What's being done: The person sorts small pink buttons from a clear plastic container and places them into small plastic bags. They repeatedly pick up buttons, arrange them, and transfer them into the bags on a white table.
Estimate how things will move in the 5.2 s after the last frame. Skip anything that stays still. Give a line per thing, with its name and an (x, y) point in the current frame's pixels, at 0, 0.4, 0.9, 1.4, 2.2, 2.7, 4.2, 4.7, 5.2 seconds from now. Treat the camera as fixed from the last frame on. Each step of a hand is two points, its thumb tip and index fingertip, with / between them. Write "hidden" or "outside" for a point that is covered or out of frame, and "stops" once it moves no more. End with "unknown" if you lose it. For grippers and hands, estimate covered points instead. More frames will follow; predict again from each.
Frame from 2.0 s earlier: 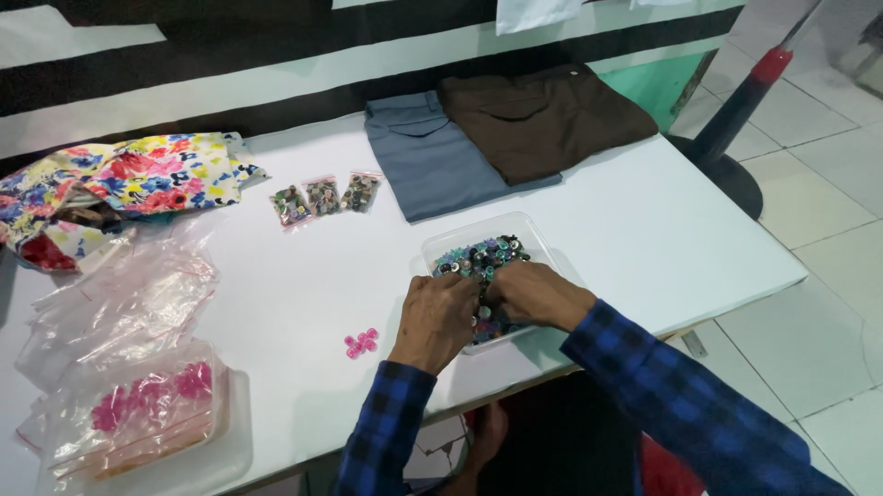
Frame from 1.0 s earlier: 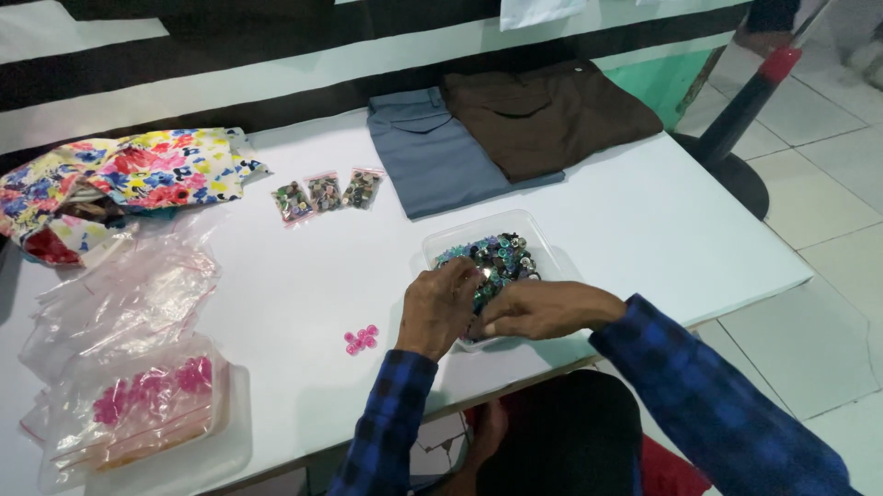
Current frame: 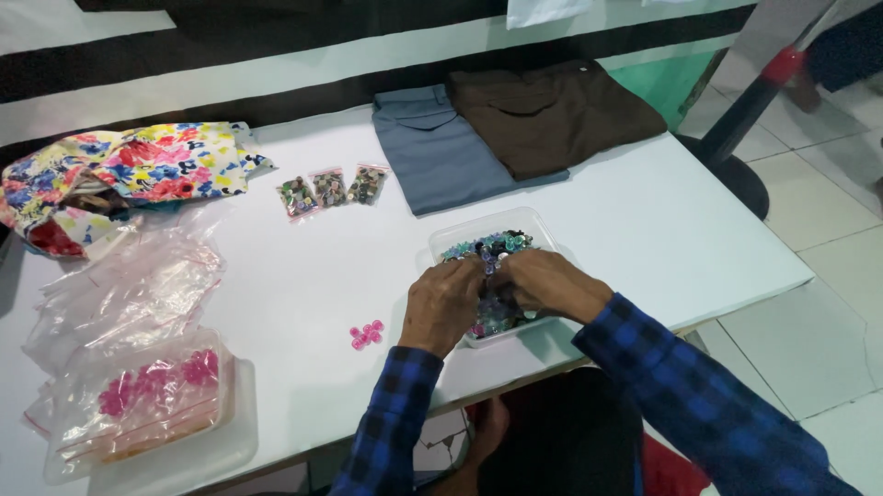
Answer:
left hand: (478, 275)/(485, 269) (479, 280)/(482, 273) (484, 284)/(487, 278) (428, 294)/(421, 284) (368, 365)/(351, 347) (373, 362)/(358, 334) (98, 342)/(63, 328) (80, 333)/(72, 311) (69, 319)/(69, 310)
right hand: (509, 290)/(499, 285) (540, 273)/(526, 272) (528, 278)/(522, 272) (449, 295)/(435, 286) (375, 358)/(378, 328) (374, 358)/(369, 332) (167, 328)/(158, 322) (117, 340)/(131, 322) (83, 323)/(99, 281)

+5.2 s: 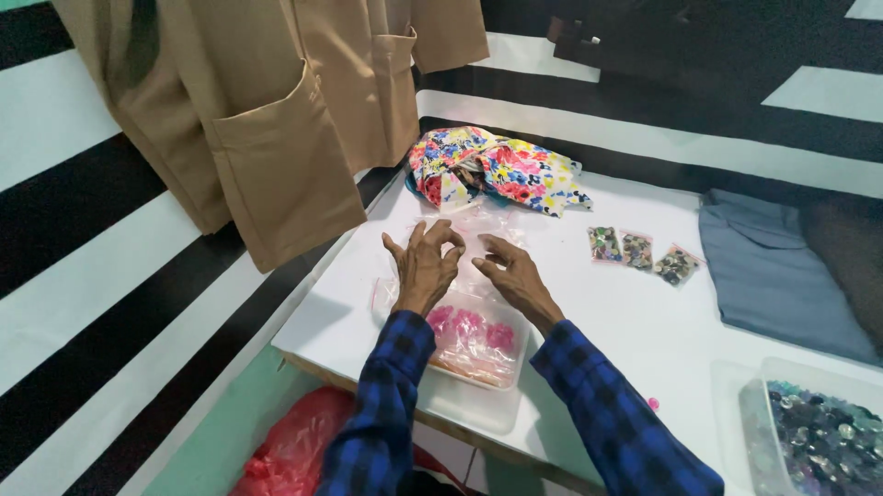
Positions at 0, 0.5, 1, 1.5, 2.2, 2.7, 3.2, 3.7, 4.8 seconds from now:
small clear zip bag: hidden (560, 268) (643, 295) (661, 334) (675, 359) (681, 366) (670, 403) (619, 385) (629, 389)
left hand: (459, 250)/(462, 244) (547, 255)/(545, 252) (641, 302)/(629, 299) (684, 352)/(643, 326) (662, 349)/(654, 350) (659, 389)/(682, 366) (660, 405)/(654, 402) (614, 381)/(615, 375) (625, 382)/(633, 357)
right hand: (470, 259)/(480, 234) (584, 247)/(572, 242) (663, 325)/(658, 314) (682, 350)/(682, 342) (702, 371)/(695, 352) (699, 392)/(685, 389) (697, 413)/(683, 408) (677, 417)/(660, 395) (670, 380)/(660, 359)

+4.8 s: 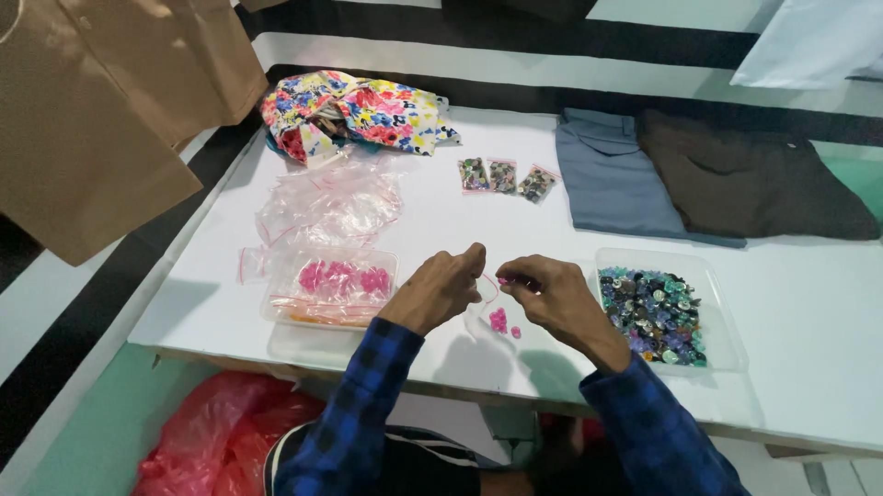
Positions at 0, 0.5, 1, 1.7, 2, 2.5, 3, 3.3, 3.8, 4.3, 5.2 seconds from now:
small clear zip bag: (479, 304) (474, 303) (466, 303) (466, 303) (469, 304) (474, 307) (459, 305) (468, 306) (473, 305) (477, 308) (492, 304)
bunch of small pink buttons: (501, 320) (501, 320) (501, 320) (497, 326) (494, 328) (494, 328) (495, 330) (461, 320) (465, 322) (472, 320) (493, 322)
left hand: (476, 298)/(479, 275) (470, 299)/(474, 273) (462, 299)/(460, 290) (462, 300)/(462, 287) (460, 298)/(464, 279) (475, 299)/(473, 275) (453, 299)/(453, 276) (462, 301)/(462, 276) (465, 300)/(468, 277) (476, 301)/(470, 276) (499, 279)/(490, 275)
right hand: (506, 288)/(498, 271) (506, 283)/(502, 262) (518, 321)/(514, 311) (506, 318)/(498, 314) (518, 304)/(515, 296) (490, 288)/(477, 274) (489, 334)/(491, 321) (503, 330)/(494, 328) (505, 295)/(496, 279) (485, 298)/(480, 274) (505, 274)/(498, 271)

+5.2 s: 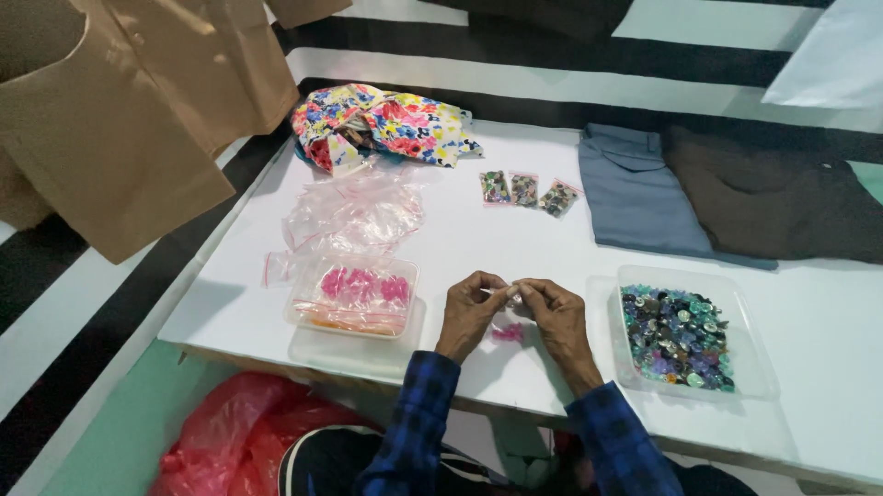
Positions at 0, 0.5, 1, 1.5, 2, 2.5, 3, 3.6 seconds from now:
small clear zip bag: (508, 316) (502, 320) (504, 303) (409, 292) (375, 286) (381, 290) stops
bunch of small pink buttons: (508, 333) (501, 337) (524, 303) (421, 271) (380, 270) (385, 279) (385, 281) (389, 285)
left hand: (516, 291)/(506, 287) (515, 290)/(506, 289) (481, 295)/(471, 281) (381, 316)/(381, 311) (371, 313)/(338, 295) (370, 314)/(353, 293) (378, 320)/(379, 312) (386, 324)/(386, 313)
right hand: (522, 286)/(515, 283) (511, 298)/(506, 281) (518, 308)/(517, 297) (425, 273)/(425, 256) (387, 253)/(383, 248) (393, 265)/(390, 255) (388, 302)/(382, 276) (393, 305)/(388, 277)

